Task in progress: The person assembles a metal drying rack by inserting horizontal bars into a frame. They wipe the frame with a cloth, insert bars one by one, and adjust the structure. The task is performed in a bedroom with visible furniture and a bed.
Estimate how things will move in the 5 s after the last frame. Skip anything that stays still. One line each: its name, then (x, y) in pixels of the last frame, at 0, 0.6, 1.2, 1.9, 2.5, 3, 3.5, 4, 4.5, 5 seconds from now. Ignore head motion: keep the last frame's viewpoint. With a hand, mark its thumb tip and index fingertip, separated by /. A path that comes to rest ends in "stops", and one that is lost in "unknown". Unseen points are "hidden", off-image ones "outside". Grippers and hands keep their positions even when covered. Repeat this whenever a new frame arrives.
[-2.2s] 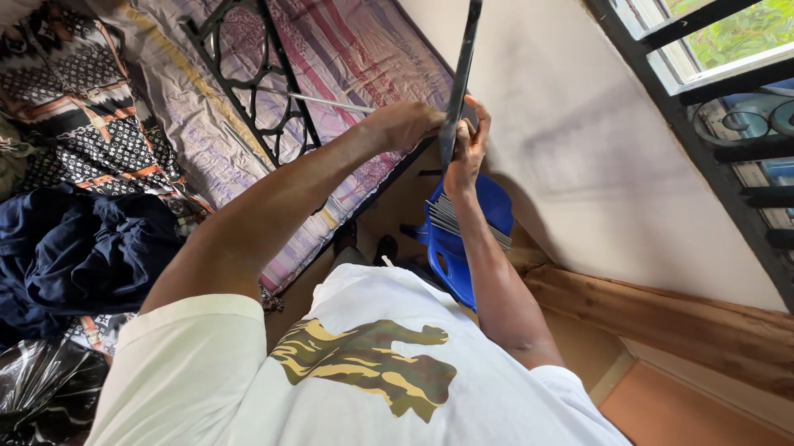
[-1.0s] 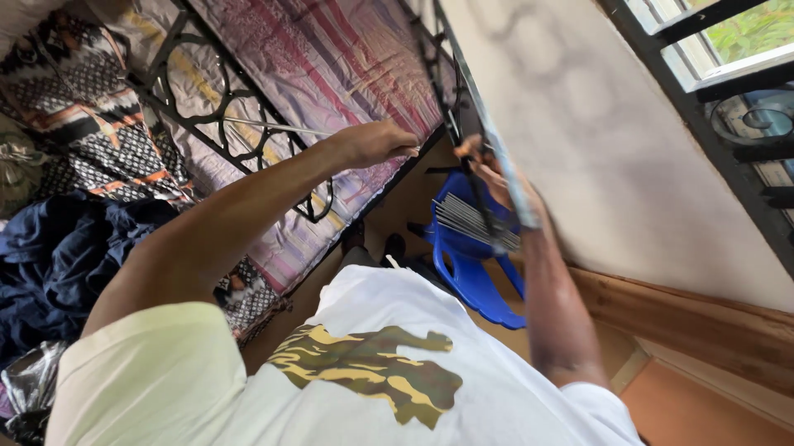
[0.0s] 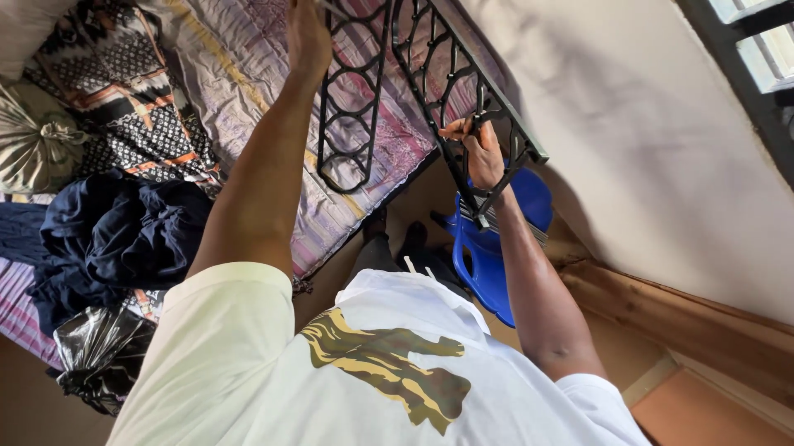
black plastic rack side panel with rings: (454, 84) (519, 158) (534, 162) (542, 154) (534, 136) (519, 134) (480, 135) (369, 131) (266, 185) (276, 196)
thin grey metal rod: hidden hidden hidden hidden hidden hidden hidden hidden (288, 153) (305, 159)
left hand: (316, 10)/outside (471, 131)/(473, 110) (523, 162)/(513, 137) (498, 151)/(483, 124) (490, 146)/(484, 119) (518, 170)/(510, 129) (484, 177)/(475, 146) (349, 172)/(344, 168) (271, 233)/(255, 228) (284, 238)/(264, 229)
right hand: (465, 137)/(467, 129) (578, 231)/(581, 219) (554, 286)/(561, 268) (588, 186)/(580, 169) (600, 171)/(580, 161) (531, 200)/(537, 189) (509, 205)/(513, 195) (411, 142)/(402, 132) (315, 209)/(313, 192) (315, 187)/(314, 176)

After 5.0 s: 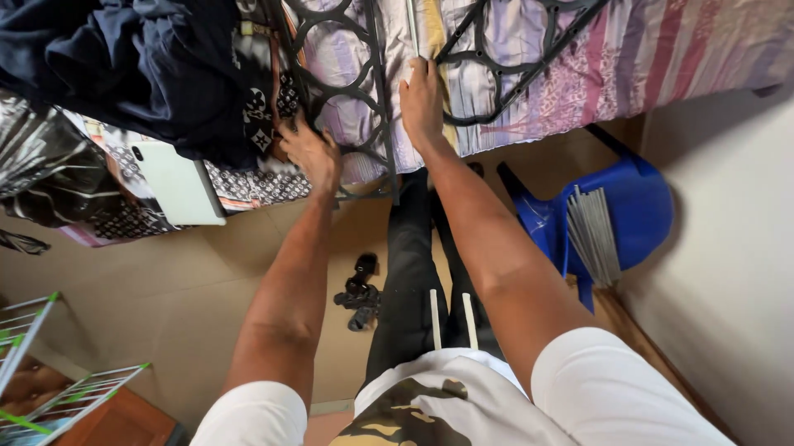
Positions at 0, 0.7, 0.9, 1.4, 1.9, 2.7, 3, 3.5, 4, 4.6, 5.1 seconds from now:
black plastic rack side panel with rings: (337, 62) (318, 38) stops
black plastic rack side panel with rings: (527, 31) (527, 31) (527, 31) (527, 31) (527, 31) (505, 29) (556, 21) (620, 3) (666, 146) outside hidden
thin grey metal rod: (412, 25) (475, 88) (591, 155) (585, 235) hidden hidden hidden hidden hidden hidden hidden
left hand: (323, 134)/(300, 109) (449, 134)/(440, 107) (547, 182)/(535, 163) (593, 259)/(604, 253) (590, 241)/(599, 234) (474, 120)/(479, 90) (491, 163)/(494, 140) (474, 183)/(478, 166) (645, 71)/outside unknown
right hand: (402, 82)/(411, 63) (486, 126)/(493, 119) (608, 224)/(614, 219) (586, 250)/(585, 250) (594, 251)/(600, 249) (599, 132)/(618, 123) (543, 91)/(560, 89) (562, 110)/(573, 112) (692, 254)/(705, 249) unknown

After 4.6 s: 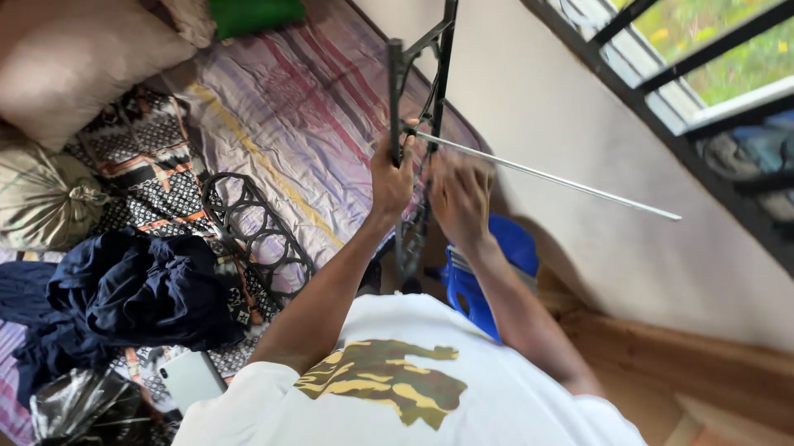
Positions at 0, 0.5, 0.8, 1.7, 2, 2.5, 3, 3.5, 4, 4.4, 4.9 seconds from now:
black plastic rack side panel with rings: (419, 130) (425, 129) (436, 149) (467, 200) (467, 218) (448, 232) (418, 227) (354, 240) (234, 332) (197, 366) (265, 285)
thin grey metal rod: (546, 175) (509, 215) (525, 230) (547, 294) (519, 296) (483, 270) hidden hidden hidden hidden hidden
left hand: (412, 138)/(415, 124) (406, 168)/(410, 150) (422, 167)/(428, 153) (462, 217)/(466, 208) (460, 231)/(465, 222) (443, 246)/(448, 235) (416, 245)/(411, 233) (347, 260)/(334, 249) (184, 340)/(175, 340) (173, 392)/(126, 399) (248, 317)/(237, 303)
right hand: (437, 176)/(436, 158) (430, 174)/(420, 157) (442, 179)/(438, 167) (501, 260)/(502, 254) (478, 266)/(478, 264) (457, 260)/(455, 260) (451, 260)/(451, 260) (443, 254)/(443, 253) (337, 360)/(332, 330) (302, 349)/(316, 326) (278, 263)/(275, 249)

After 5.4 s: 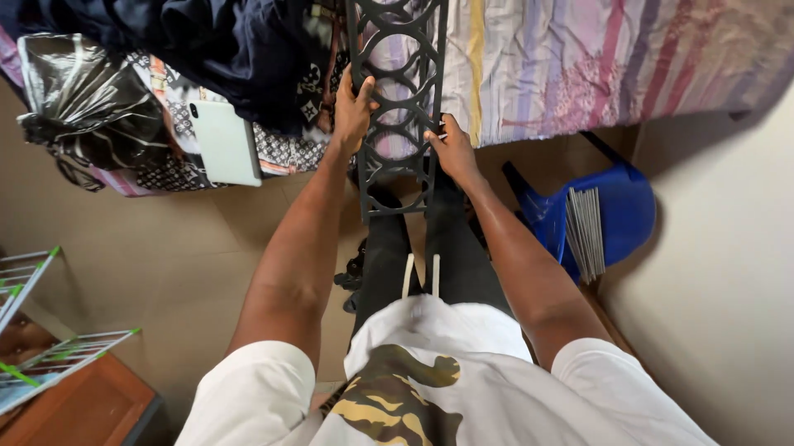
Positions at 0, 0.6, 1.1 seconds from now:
black plastic rack side panel with rings: (395, 56) (395, 56) (481, 23)
black plastic rack side panel with rings: (397, 87) (391, 43) (477, 14)
left hand: (373, 76)/(362, 58) (368, 62)/(346, 37) (433, 89)/(404, 61)
right hand: (425, 133)/(435, 121) (415, 104)/(430, 94) (498, 126)/(505, 117)

